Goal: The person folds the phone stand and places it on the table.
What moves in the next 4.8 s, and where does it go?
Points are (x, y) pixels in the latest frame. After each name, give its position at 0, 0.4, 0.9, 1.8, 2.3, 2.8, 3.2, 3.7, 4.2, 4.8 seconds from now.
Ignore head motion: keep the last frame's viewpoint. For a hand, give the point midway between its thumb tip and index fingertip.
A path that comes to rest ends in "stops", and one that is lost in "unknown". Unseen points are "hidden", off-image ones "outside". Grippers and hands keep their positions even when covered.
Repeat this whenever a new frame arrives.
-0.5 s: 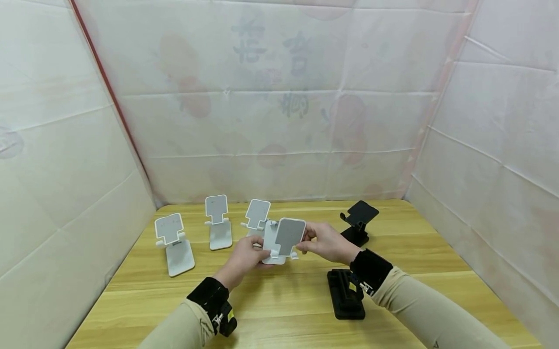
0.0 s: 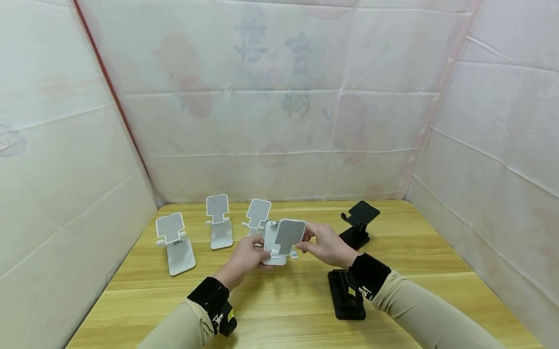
white folding phone stand: (283, 241) (282, 241) (282, 241) (279, 241) (278, 241) (279, 242) (279, 242) (279, 242) (274, 240) (271, 240)

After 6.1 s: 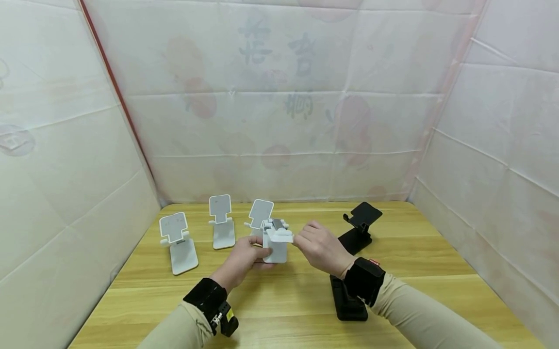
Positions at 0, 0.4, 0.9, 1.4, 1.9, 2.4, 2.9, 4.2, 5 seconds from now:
white folding phone stand: (277, 240) (278, 239) (279, 238) (280, 237) (280, 237) (282, 237) (283, 240) (288, 249) (291, 267)
left hand: (267, 251) (268, 242) (268, 234) (270, 236) (270, 239) (272, 241) (274, 244) (277, 254) (280, 270)
right hand: (292, 246) (292, 246) (293, 247) (292, 249) (288, 251) (290, 246) (289, 246) (296, 257) (301, 252)

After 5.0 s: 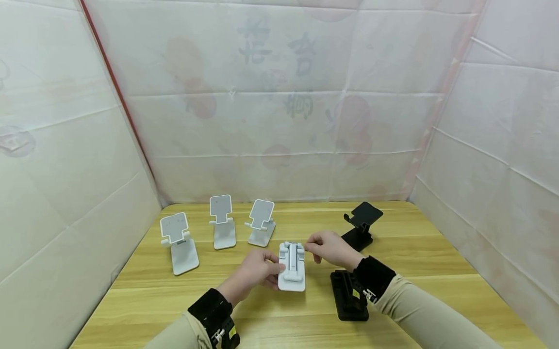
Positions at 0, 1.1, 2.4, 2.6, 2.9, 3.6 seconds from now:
white folding phone stand: (292, 267) (298, 294) (298, 303) stops
left hand: (281, 270) (288, 298) (266, 267) (252, 247) (239, 231) (231, 222)

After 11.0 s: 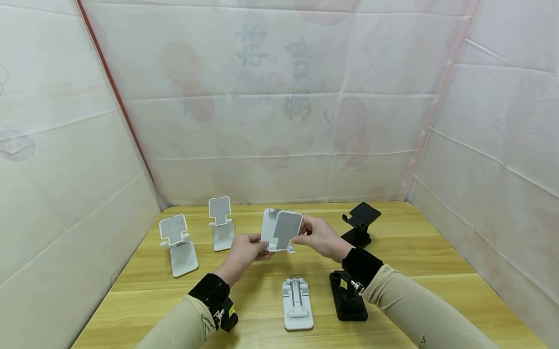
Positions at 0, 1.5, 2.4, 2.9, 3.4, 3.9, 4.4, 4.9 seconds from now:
white folding phone stand: (281, 231) (281, 231) (282, 233) (283, 233) (281, 234) (271, 232) stops
left hand: (264, 243) (271, 247) (273, 251) (275, 251) (270, 249) (260, 248) stops
right hand: (288, 238) (296, 235) (297, 232) (300, 228) (297, 232) (291, 231) stops

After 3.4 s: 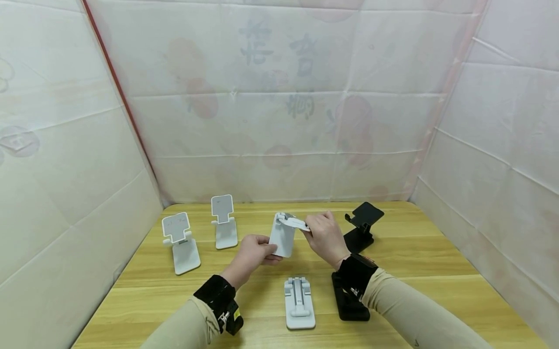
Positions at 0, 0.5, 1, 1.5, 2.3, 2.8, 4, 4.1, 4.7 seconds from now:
white folding phone stand: (284, 233) (273, 231) (271, 231) (271, 230) (272, 233) (272, 234) (279, 231) stops
left hand: (273, 248) (262, 247) (260, 246) (261, 246) (260, 248) (260, 250) (271, 244) (271, 243) (272, 234)
right hand: (300, 231) (294, 231) (294, 233) (295, 234) (295, 240) (293, 243) (292, 248) stops

